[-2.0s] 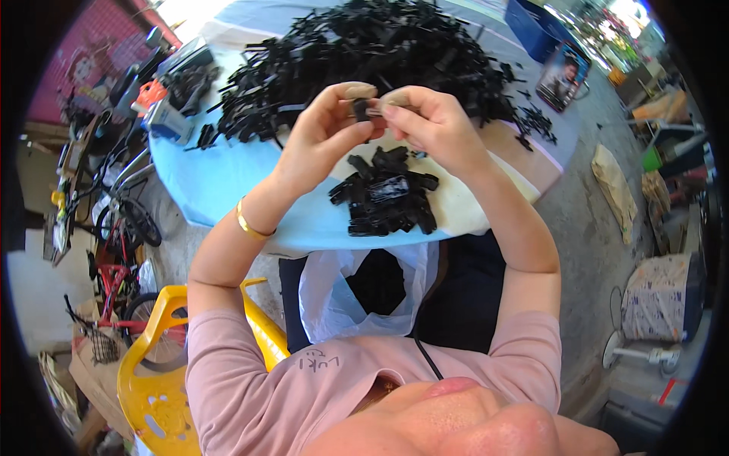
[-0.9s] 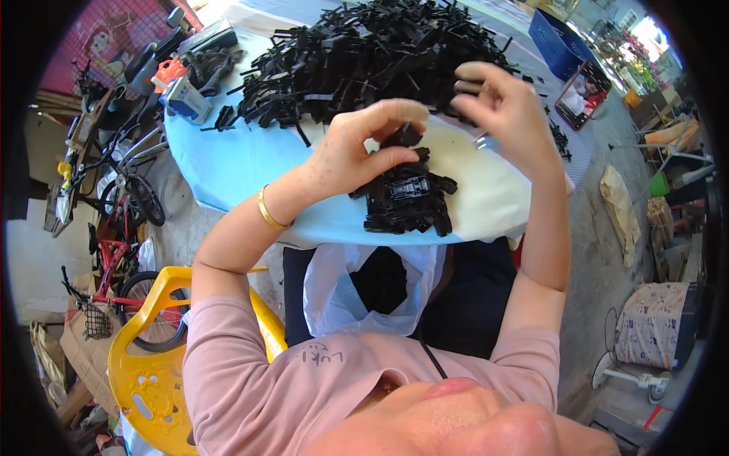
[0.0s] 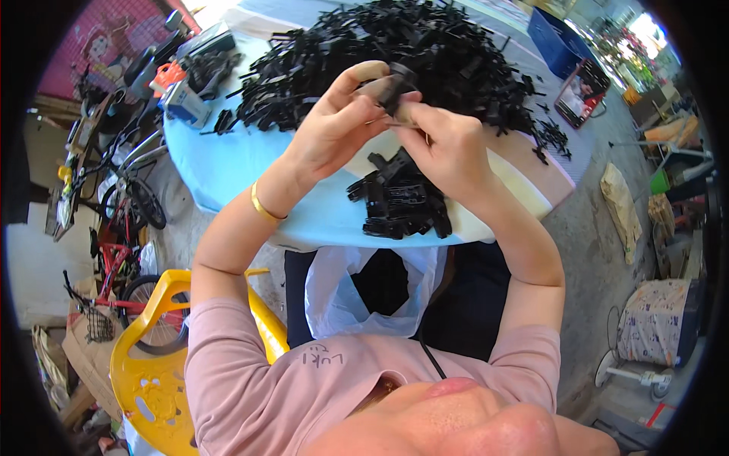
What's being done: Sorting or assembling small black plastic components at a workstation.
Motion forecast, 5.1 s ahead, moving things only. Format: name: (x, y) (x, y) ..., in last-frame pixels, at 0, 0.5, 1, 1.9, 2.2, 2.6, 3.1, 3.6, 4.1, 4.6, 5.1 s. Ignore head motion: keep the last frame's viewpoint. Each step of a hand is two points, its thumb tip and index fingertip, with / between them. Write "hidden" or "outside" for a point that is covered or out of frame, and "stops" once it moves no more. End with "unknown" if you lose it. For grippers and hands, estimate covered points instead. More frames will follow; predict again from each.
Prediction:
black plastic clip: (395, 88) (390, 102) (393, 102) (381, 108) (359, 89) (389, 118) (387, 108) (381, 118) (410, 158) hidden hidden
black plastic clip: hidden hidden hidden hidden hidden hidden hidden hidden hidden (446, 83) (410, 92)
nail clipper with light blue handle: hidden hidden (434, 164) hidden hidden hidden (439, 166) (438, 170) (469, 151) (492, 136) (432, 134)
small metal trimming tool: hidden hidden (399, 113) (399, 112) (399, 111) (412, 117) (400, 114) (395, 118) (450, 87) (470, 75) (434, 90)
left hand: (368, 97)/(387, 67) (378, 113)/(402, 71) (401, 125)/(389, 89) (395, 129)/(385, 110) (345, 73)/(369, 57) (383, 106)/(402, 90) (399, 124)/(399, 92) (397, 130)/(394, 102) (414, 150)/(422, 137) (420, 117)/(421, 86) (422, 118)/(422, 77)
right hand: (403, 125)/(402, 114) (402, 132)/(399, 121) (414, 112)/(406, 115) (404, 118)/(397, 124) (393, 127)/(401, 107) (403, 124)/(417, 116) (410, 112)/(398, 112) (402, 122)/(392, 118) (453, 97)/(453, 82) (467, 85)/(457, 68) (428, 97)/(430, 87)

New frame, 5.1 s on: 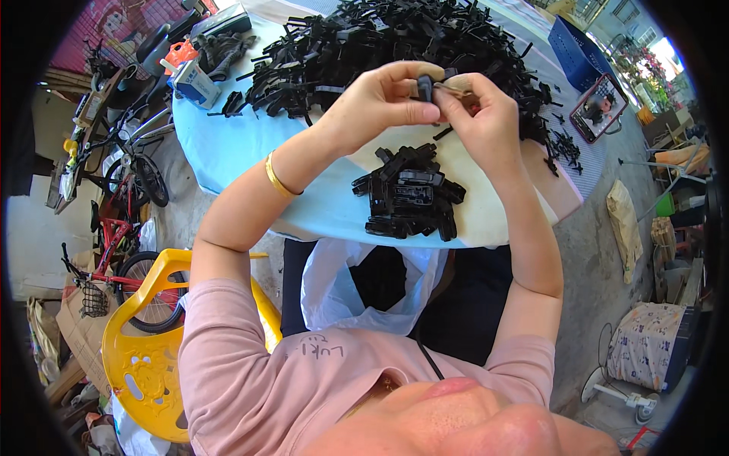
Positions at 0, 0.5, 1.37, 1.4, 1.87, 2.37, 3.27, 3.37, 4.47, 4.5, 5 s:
black plastic clip: (425, 89) (414, 90) (411, 89) (412, 90) (416, 101) (423, 117) (409, 100) (406, 102) hidden hidden hidden
nail clipper with light blue handle: (443, 133) (443, 137) (441, 138) (443, 139) (448, 144) (455, 151) (449, 153) (454, 148) hidden hidden (448, 154)
small metal trimming tool: (449, 89) (426, 98) (425, 97) (426, 98) (436, 102) (432, 102) (426, 102) (425, 102) hidden hidden (426, 101)
left hand: (435, 117)/(439, 75) (430, 112)/(428, 81) (423, 107)/(425, 76) (422, 108)/(425, 77) (426, 126)/(433, 58) (403, 134)/(426, 102) (413, 111)/(416, 85) (418, 114)/(421, 84) (432, 129)/(436, 68) (432, 130)/(436, 69) (422, 111)/(419, 83)
right hand: (443, 96)/(446, 86) (434, 100)/(423, 101) (436, 99)/(422, 95) (436, 100)/(422, 96) (427, 114)/(430, 89) (442, 109)/(428, 91) (432, 102)/(428, 106) (439, 105)/(434, 106) (429, 117)/(430, 114) (430, 116)/(430, 113) (438, 101)/(427, 105)

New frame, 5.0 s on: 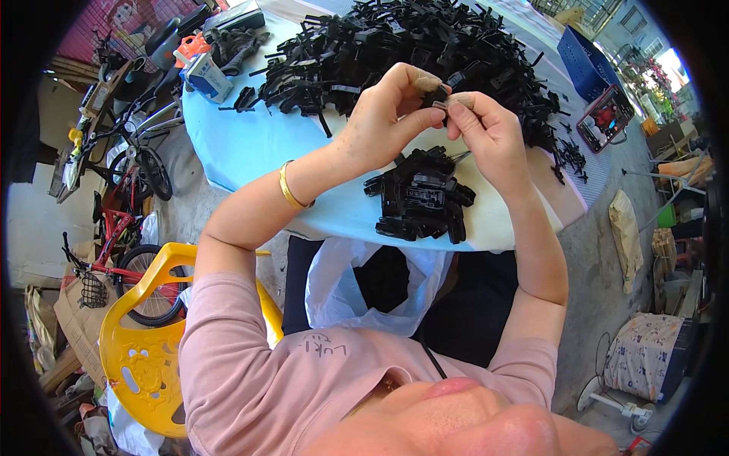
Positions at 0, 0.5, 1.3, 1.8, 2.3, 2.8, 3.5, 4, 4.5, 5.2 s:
black plastic clip: (435, 99) (430, 107) (437, 105) (426, 98) (422, 109) (444, 162) hidden hidden hidden hidden
black plastic clip: hidden hidden hidden hidden hidden hidden (439, 113) (438, 112) (430, 92) (423, 91)
nail clipper with light blue handle: (460, 157) (464, 156) (470, 153) (469, 158) hidden hidden (472, 141) (475, 144) (469, 145) (457, 157)
small metal trimming tool: (441, 105) (449, 105) (463, 105) (436, 108) (450, 96) (461, 87) (467, 107) (462, 109) (448, 94) hidden
left hand: (436, 115)/(435, 87) (433, 113)/(433, 98) (439, 130)/(452, 87) (442, 121)/(443, 88) (439, 118)/(436, 100) (443, 172)/(457, 147) (428, 146)/(444, 72) (432, 129)/(442, 92) (432, 110)/(438, 83) (426, 101)/(428, 75)
right hand: (452, 105)/(441, 108) (442, 109)/(433, 115) (442, 115)/(457, 101) (447, 106)/(434, 101) (445, 107)/(434, 106) (466, 91)/(460, 68) (456, 117)/(448, 97) (448, 118)/(440, 96) (456, 98)/(451, 94) (437, 101)/(431, 101)

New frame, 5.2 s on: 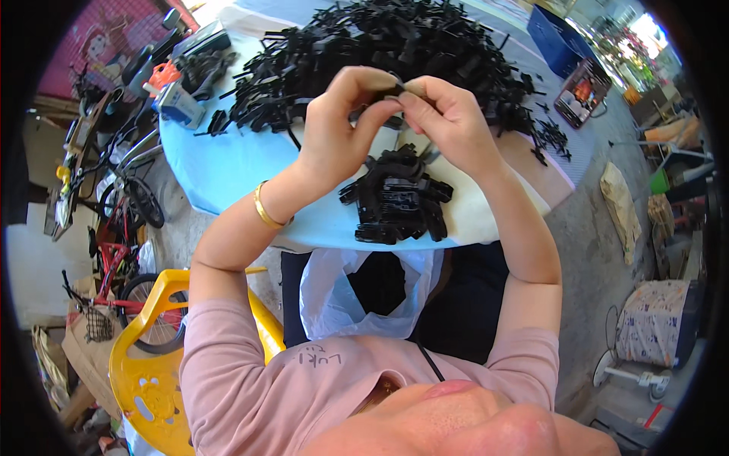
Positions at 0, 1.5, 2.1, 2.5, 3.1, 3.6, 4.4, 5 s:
black plastic clip: (385, 92) (379, 101) (383, 101) (387, 113) (396, 120) (416, 160) hidden hidden
black plastic clip: hidden hidden hidden hidden hidden (415, 100) (384, 92) (389, 97)
nail clipper with light blue handle: (428, 155) (438, 162) (474, 211) (512, 273) (511, 180) (477, 164) (432, 146) (429, 155)
small metal trimming tool: hidden hidden (477, 143) (567, 427) (473, 158) (420, 91) (408, 98) (397, 104)
left hand: (390, 103)/(388, 76) (393, 108)/(390, 89) (378, 99)/(393, 69) (385, 119)/(402, 107) (372, 135)/(395, 111) (389, 172)/(412, 148) (396, 117)/(397, 71) (398, 112)/(399, 85)
right hand: (401, 101)/(396, 102) (400, 102)/(389, 104) (509, 179)/(488, 175) (561, 410)/(548, 404) (489, 148)/(473, 114) (426, 98)/(421, 79) (413, 91)/(405, 88) (410, 105)/(395, 104)

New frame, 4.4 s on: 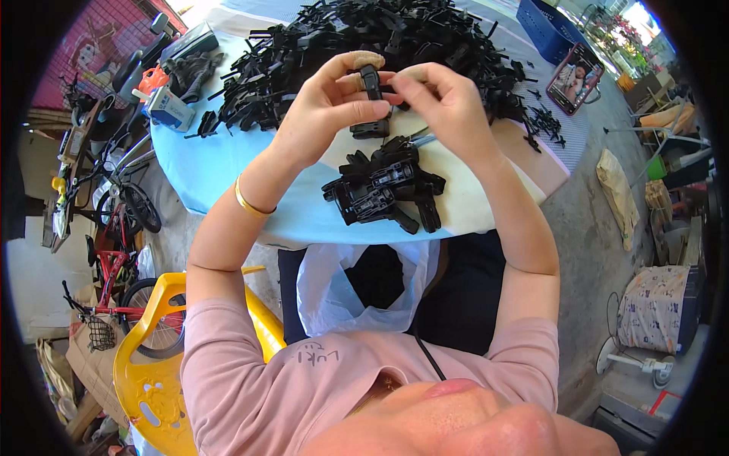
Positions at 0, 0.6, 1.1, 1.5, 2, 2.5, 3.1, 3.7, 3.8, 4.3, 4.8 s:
black plastic clip: (371, 84) (376, 88) (374, 86) (371, 114) (396, 121) (387, 87) (370, 98) (374, 154) (377, 149) (377, 149) hidden
nail clipper with light blue handle: (423, 137) (420, 145) (426, 146) (426, 141) (427, 135) (426, 140) (423, 146) (427, 148) (428, 148) (431, 149) (424, 143)
small metal trimming tool: (397, 89) (385, 95) (387, 92) (404, 97) (397, 95) (391, 94) (396, 114) (399, 131) (400, 133) hidden hidden
left hand: (384, 109)/(384, 62) (386, 104)/(386, 76) (391, 99)/(384, 77) (393, 128)/(387, 63) (388, 133)/(396, 113) (387, 102)/(381, 88) (385, 104)/(379, 89) (381, 166)/(386, 148) (378, 124)/(384, 116) (388, 110)/(393, 89) (385, 104)/(384, 69)
right hand: (401, 82)/(392, 79) (398, 96)/(383, 95) (400, 92)/(385, 95) (389, 110)/(396, 93) (409, 117)/(399, 97) (406, 95)/(401, 97) (394, 98)/(388, 109) (395, 140)/(394, 125) (407, 147)/(402, 132) (405, 128)/(401, 117) (395, 123)/(394, 113)

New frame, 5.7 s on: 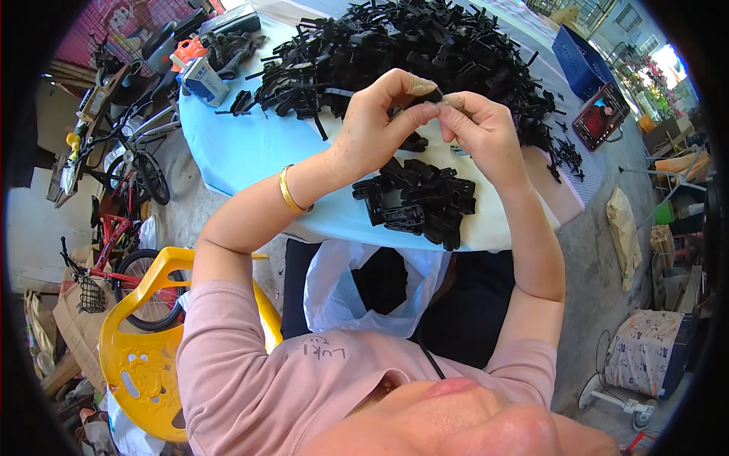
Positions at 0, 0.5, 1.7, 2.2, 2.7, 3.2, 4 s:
black plastic clip: (429, 97) (406, 77) (419, 94) (420, 105) (399, 86) (431, 155) hidden
black plastic clip: (413, 142) (413, 142) (413, 142) (413, 142) (404, 132) (470, 79) (457, 92)
nail clipper with light blue handle: (458, 149) (460, 142) (464, 163) (463, 165) hidden hidden hidden
small metal trimming tool: hidden (455, 106) (432, 105) (434, 109) (463, 95) (489, 83) hidden
left hand: (430, 111)/(427, 90) (406, 66)/(420, 51) (436, 113)/(434, 88) (430, 114)/(430, 92) (397, 76)/(409, 45) (423, 166)/(450, 144) (419, 172)/(444, 157)
right hand: (440, 108)/(433, 109) (445, 113)/(449, 97) (446, 104)/(433, 102) (444, 106)/(433, 103) (409, 146)/(421, 117) (465, 95)/(476, 75) (459, 108)/(469, 81)

